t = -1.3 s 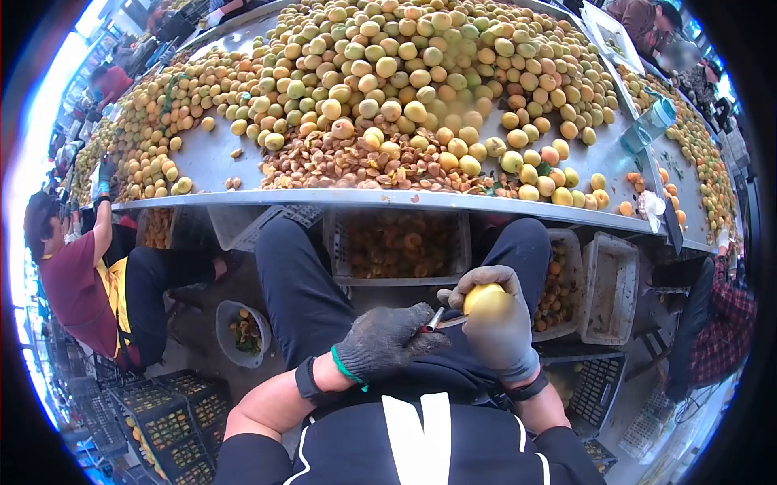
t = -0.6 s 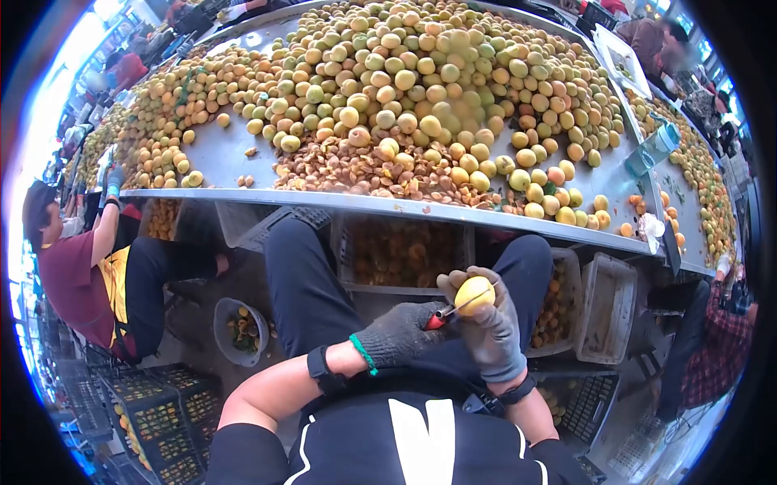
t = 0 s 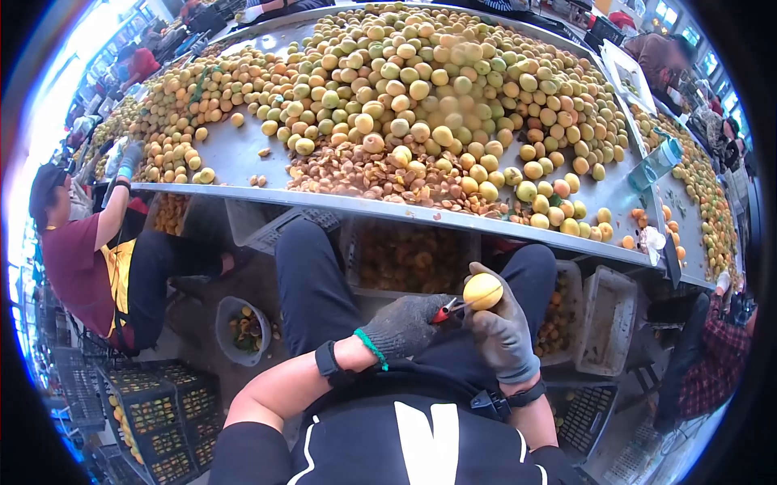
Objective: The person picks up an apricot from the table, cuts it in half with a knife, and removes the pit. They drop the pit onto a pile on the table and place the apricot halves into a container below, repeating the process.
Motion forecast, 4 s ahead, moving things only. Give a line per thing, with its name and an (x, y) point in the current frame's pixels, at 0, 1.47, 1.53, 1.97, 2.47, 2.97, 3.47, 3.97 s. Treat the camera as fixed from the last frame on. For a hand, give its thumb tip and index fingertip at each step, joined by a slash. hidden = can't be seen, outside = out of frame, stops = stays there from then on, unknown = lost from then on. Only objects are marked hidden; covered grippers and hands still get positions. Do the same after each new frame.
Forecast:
red-handled curved knife: (448, 309) (438, 318) (430, 291) (468, 316) (465, 346) (459, 314) (450, 309) (443, 283)
yellow apricot: (482, 291) (480, 299) (483, 293) (469, 308) (474, 304) (469, 299) (479, 308) (460, 281)
left hand: (437, 329)/(454, 304) (441, 332)/(446, 316) (443, 328)/(446, 312) (465, 339)/(469, 286) (464, 330)/(499, 297) (473, 323)/(472, 264) (488, 323)/(491, 278) (470, 295)/(461, 256)
right hand: (485, 304)/(476, 269) (500, 298)/(471, 284) (503, 289)/(473, 281) (456, 313)/(460, 287) (458, 310)/(472, 284) (450, 303)/(470, 271) (510, 284)/(489, 291) (463, 267)/(466, 254)

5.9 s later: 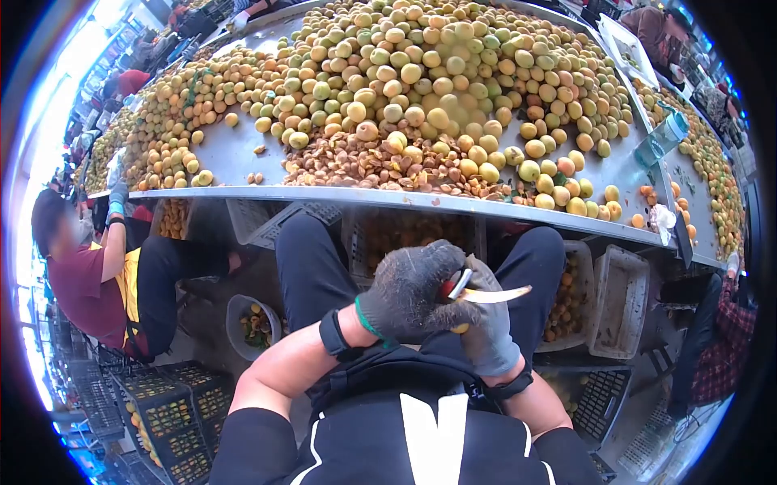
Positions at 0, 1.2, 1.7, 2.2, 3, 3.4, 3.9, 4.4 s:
red-handled curved knife: (464, 291) (458, 283) (464, 273) (422, 250) (444, 321) (447, 324) (469, 292) (439, 208)
yellow apricot: (460, 323) (459, 299) (477, 290) (490, 282) (491, 308) (492, 309) (498, 279) (522, 252)
left hand: (471, 312)/(460, 271) (471, 323)/(466, 262) (492, 299)/(483, 270) (429, 255)/(448, 254) (456, 334)/(459, 305) (452, 333)/(462, 302) (476, 307)/(470, 278) (459, 213)/(445, 191)
right hand: (455, 275)/(448, 274) (446, 290)/(449, 277) (501, 277)/(492, 284) (497, 280)/(481, 256) (467, 335)/(483, 279) (467, 334)/(487, 286) (486, 293)/(496, 255) (549, 240)/(517, 231)

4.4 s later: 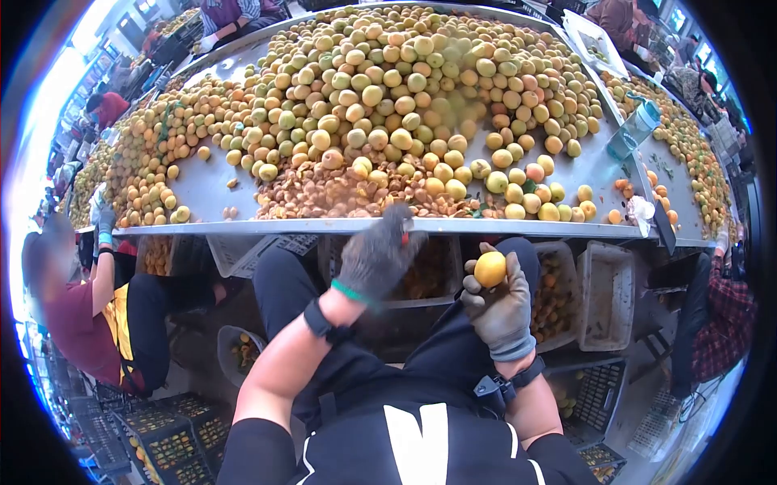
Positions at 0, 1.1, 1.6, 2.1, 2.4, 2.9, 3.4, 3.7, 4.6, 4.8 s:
red-handled curved knife: (404, 233) (412, 203) stops
yellow apricot: (490, 269) (459, 317) (463, 312) (469, 321) (462, 319) (449, 315) (450, 337) (454, 343) (473, 330) (479, 333)
left hand: (423, 237)/(408, 218) (451, 322)/(454, 292) (470, 329)/(466, 290) (461, 341)/(469, 309) (481, 321)/(481, 294) (453, 306)/(445, 285) (434, 346)/(448, 314) (436, 346)/(449, 316) (464, 338)/(467, 310) (480, 351)/(477, 309)
right hand: (517, 255)/(484, 249) (466, 263)/(435, 270) (455, 292)/(450, 293) (471, 279)/(451, 278) (492, 285)/(475, 296) (467, 277)/(456, 295) (462, 281)/(427, 279) (423, 349)/(427, 311) (474, 303)/(469, 297) (492, 300)/(481, 314)

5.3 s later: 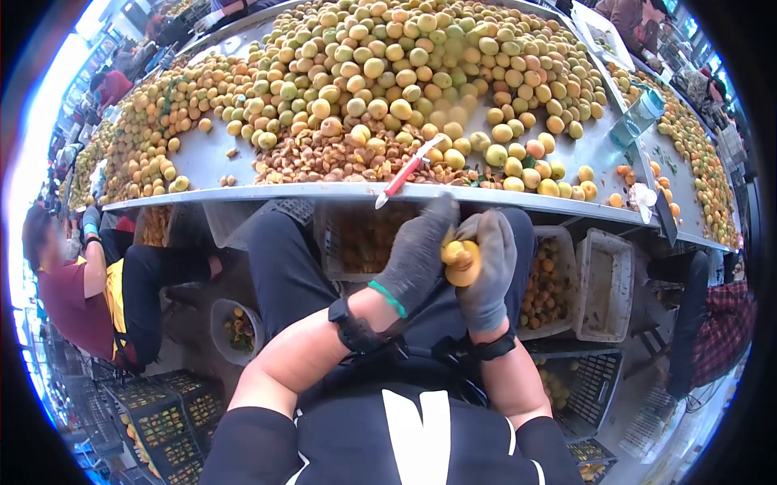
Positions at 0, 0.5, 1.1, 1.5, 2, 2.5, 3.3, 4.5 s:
red-handled curved knife: (407, 171) (407, 171) (412, 164) (413, 160) (417, 163) (427, 188) (431, 268) (415, 277)
yellow apricot: (463, 263) (446, 246) (469, 192) (473, 183) (471, 173) (454, 202) (452, 259) (449, 268)
left hand: (442, 202)/(456, 214) (400, 223)/(374, 192) (416, 182)/(394, 176) (410, 176)/(397, 171) (409, 171)/(400, 169) (419, 200)/(410, 186) (402, 281)/(406, 267) (396, 280)/(385, 271)
right hand: (479, 226)/(466, 238) (452, 227)/(439, 223) (474, 166)/(467, 174) (482, 159)/(470, 154) (485, 150)/(472, 147) (455, 170)/(443, 167) (443, 271)/(450, 236) (431, 288)/(441, 249)

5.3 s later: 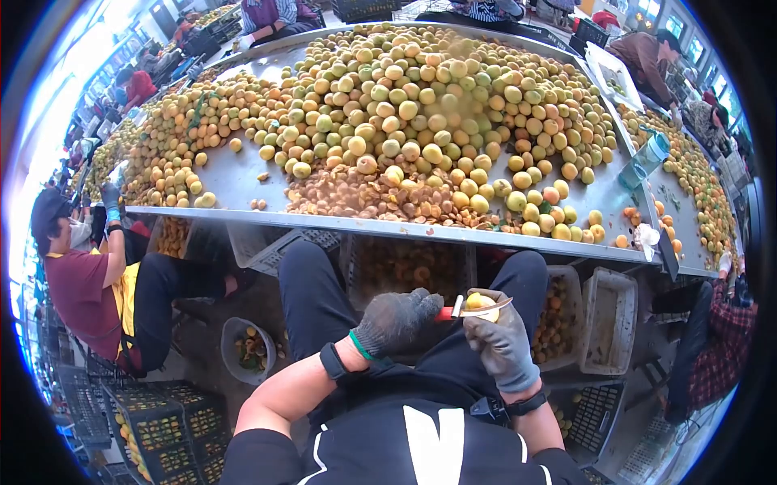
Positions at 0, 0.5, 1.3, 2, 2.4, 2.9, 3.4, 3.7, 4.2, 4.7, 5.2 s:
red-handled curved knife: (455, 312) (454, 308) (432, 275) (453, 303) (448, 306) (420, 265) (403, 260) (406, 260) (409, 268) (422, 259) (425, 263)
yellow apricot: (481, 308) (486, 308) (499, 297) (469, 329) (467, 328) (445, 352) (453, 334) (455, 330) (458, 327) (461, 328) (455, 346)
left hand: (435, 316)/(433, 308) (438, 310)/(434, 300) (440, 306)/(440, 299) (451, 318)/(447, 311) (455, 322)/(444, 313) (447, 274)/(449, 278) (422, 243)/(431, 258) (418, 242)/(432, 262) (432, 253)/(439, 260) (444, 244)/(454, 263) (438, 245)/(447, 272)
right hand: (468, 320)/(476, 293) (462, 323)/(484, 295) (502, 306)/(500, 278) (465, 321)/(452, 309) (478, 305)/(454, 301) (438, 337)/(425, 336) (441, 346)/(440, 318) (442, 342)/(442, 312) (445, 331)/(453, 307) (444, 333)/(447, 310) (446, 346)/(452, 330)

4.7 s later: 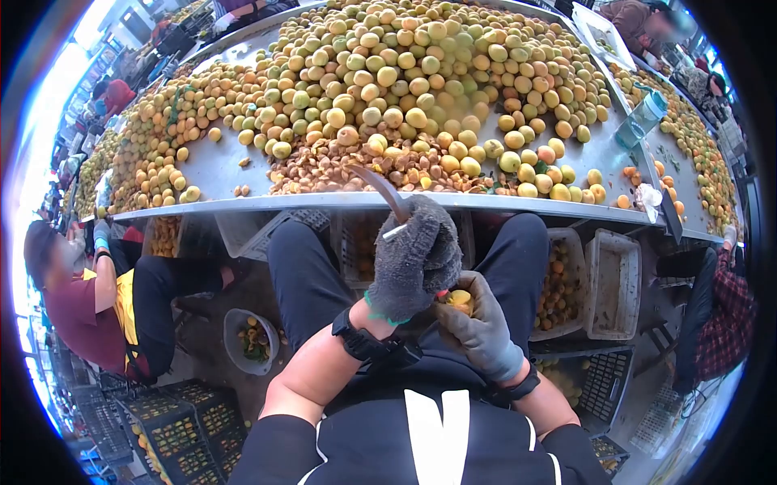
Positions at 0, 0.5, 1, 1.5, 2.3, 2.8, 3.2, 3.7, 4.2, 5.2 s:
red-handled curved knife: (406, 230) (408, 234) (397, 244) (348, 227) (417, 270) (436, 272) (436, 252) (422, 268) (415, 268) (363, 268)
yellow apricot: (458, 303) (452, 323) (440, 330) (475, 301) (464, 323) (467, 326) (463, 327) (483, 346) (433, 336) (455, 332)
apricot pit: hidden hidden hidden hidden hidden hidden hidden hidden (483, 362) (496, 374)
left hand: (428, 211)/(442, 232) (421, 212)/(435, 242) (413, 219)/(424, 246) (349, 191)/(376, 235) (456, 287)/(455, 268) (460, 284)/(465, 256) (468, 251)/(467, 246) (462, 249)/(466, 264) (427, 238)/(431, 256) (368, 242)/(373, 258)
right hand: (439, 310)/(442, 284) (443, 324)/(448, 306) (431, 337)/(435, 328) (467, 310)/(465, 278) (444, 342)/(445, 307) (438, 336)/(448, 310) (435, 337)/(448, 302) (446, 350)/(458, 328) (428, 339)/(419, 329) (467, 318)/(446, 318)

